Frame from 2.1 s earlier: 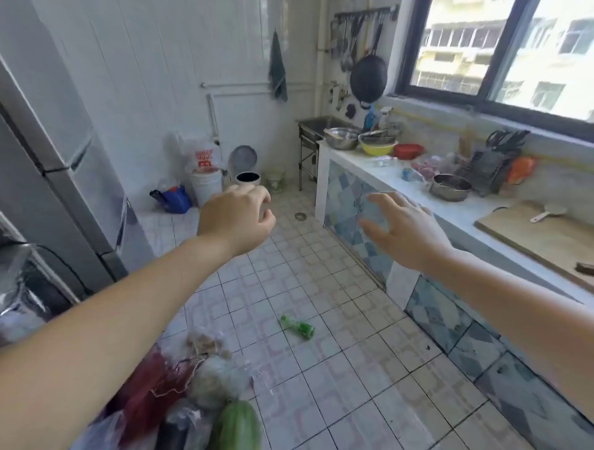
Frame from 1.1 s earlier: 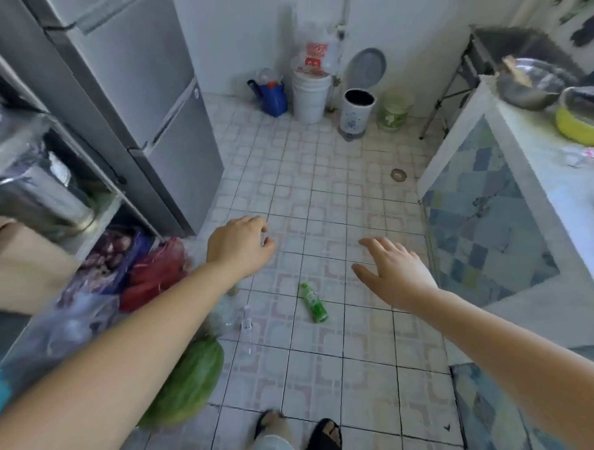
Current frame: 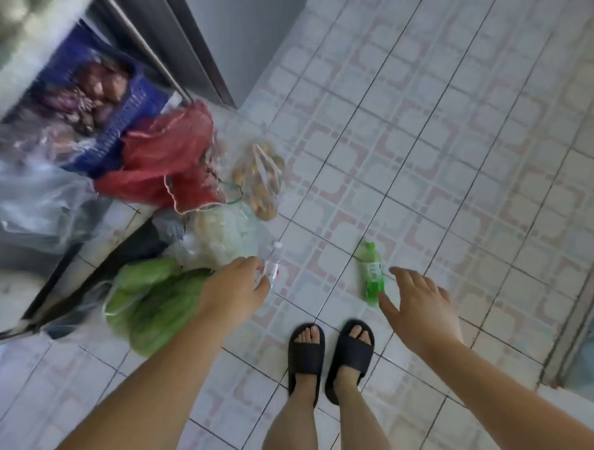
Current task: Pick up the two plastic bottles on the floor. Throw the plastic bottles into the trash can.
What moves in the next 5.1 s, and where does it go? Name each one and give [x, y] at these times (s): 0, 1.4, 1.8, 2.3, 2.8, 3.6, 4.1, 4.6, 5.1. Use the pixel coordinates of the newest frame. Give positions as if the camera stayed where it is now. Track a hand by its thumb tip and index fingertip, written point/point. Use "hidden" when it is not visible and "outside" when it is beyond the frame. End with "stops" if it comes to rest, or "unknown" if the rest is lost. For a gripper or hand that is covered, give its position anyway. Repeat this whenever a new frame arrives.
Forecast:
green plastic bottle: [372, 274] [415, 237] outside hidden hidden hidden hidden hidden outside
clear bottle with red and white label: [272, 269] [290, 250] [437, 23] hidden hidden hidden hidden hidden outside
left hand: [267, 272]/[262, 263] [309, 262]/[278, 254] outside/[454, 4] unknown
right hand: [380, 288]/[391, 263] [410, 263]/[438, 227] unknown

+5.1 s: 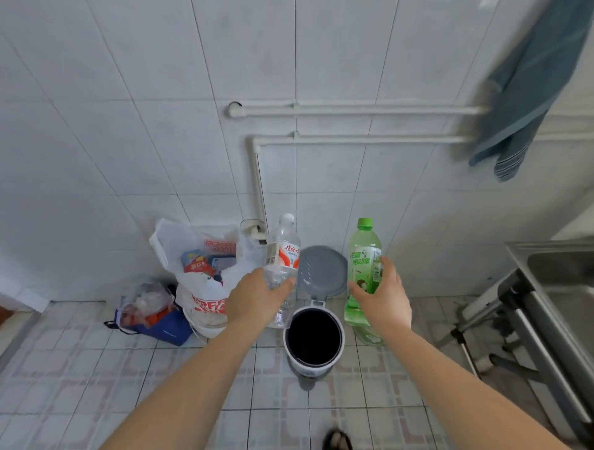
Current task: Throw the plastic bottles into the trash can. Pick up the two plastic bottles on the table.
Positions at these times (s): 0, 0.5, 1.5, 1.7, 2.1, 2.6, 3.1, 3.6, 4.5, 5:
green plastic bottle: [363, 271] [350, 294] [334, 357] [330, 356] [308, 335] stops
clear bottle with red and white label: [282, 267] [295, 290] [295, 359] [299, 352] [308, 352] stops
left hand: [292, 275]/[271, 277] [309, 281]/[291, 286] [302, 336]/[289, 342] [305, 332]/[294, 338] [298, 324]/[291, 323] [292, 275]/[286, 266] [285, 181]/[279, 163] [302, 139]/[299, 106] unknown
right hand: [350, 281]/[380, 257] [342, 287]/[361, 271] [327, 339]/[336, 331] [322, 335]/[332, 329] [326, 325]/[334, 317] [331, 279]/[340, 266] [353, 185]/[369, 168] [413, 169]/[459, 144] unknown

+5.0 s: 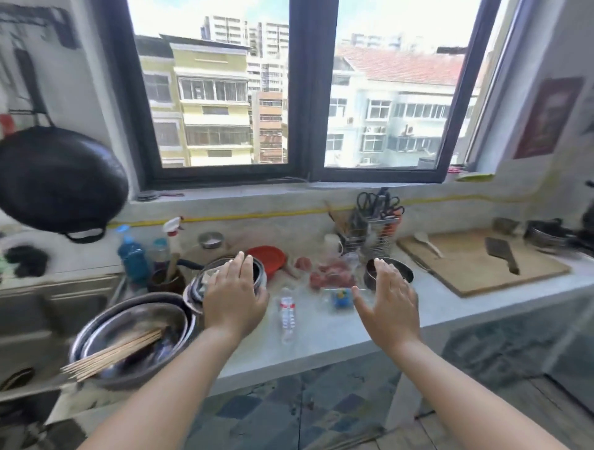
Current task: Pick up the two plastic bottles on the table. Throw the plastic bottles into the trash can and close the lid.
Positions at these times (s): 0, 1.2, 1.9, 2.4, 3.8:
clear bottle with red and white label: [288, 315] [288, 306] [268, 285] [190, 306] hidden
clear bottle with blue label: [342, 299] [343, 297] [314, 276] [238, 266] hidden
left hand: [262, 286]/[247, 258] [302, 307]/[277, 297] [281, 286]/[255, 279] [210, 301]/[164, 297] unknown
right hand: [355, 288]/[377, 259] [349, 300]/[341, 286] [319, 280]/[314, 268] [238, 273]/[233, 257] unknown

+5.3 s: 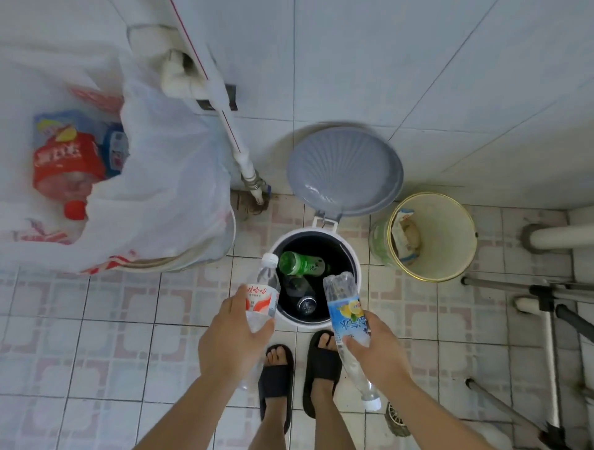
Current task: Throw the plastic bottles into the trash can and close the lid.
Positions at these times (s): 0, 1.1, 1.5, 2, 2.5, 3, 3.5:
clear bottle with red and white label: [259, 314] [276, 324] [289, 330] [318, 258] stops
clear bottle with blue label: [352, 332] [323, 287] stops
left hand: [272, 310]/[241, 280] [289, 312]/[260, 293] [308, 315]/[286, 314] [281, 293]/[262, 280] [284, 301]/[265, 282] [260, 288]/[243, 261] [252, 279]/[237, 251]
right hand: [346, 336]/[356, 312] [354, 291]/[360, 272] [355, 303]/[360, 282] [357, 309]/[363, 285] [334, 305]/[338, 275] [341, 232]/[353, 193] [338, 176]/[354, 128]

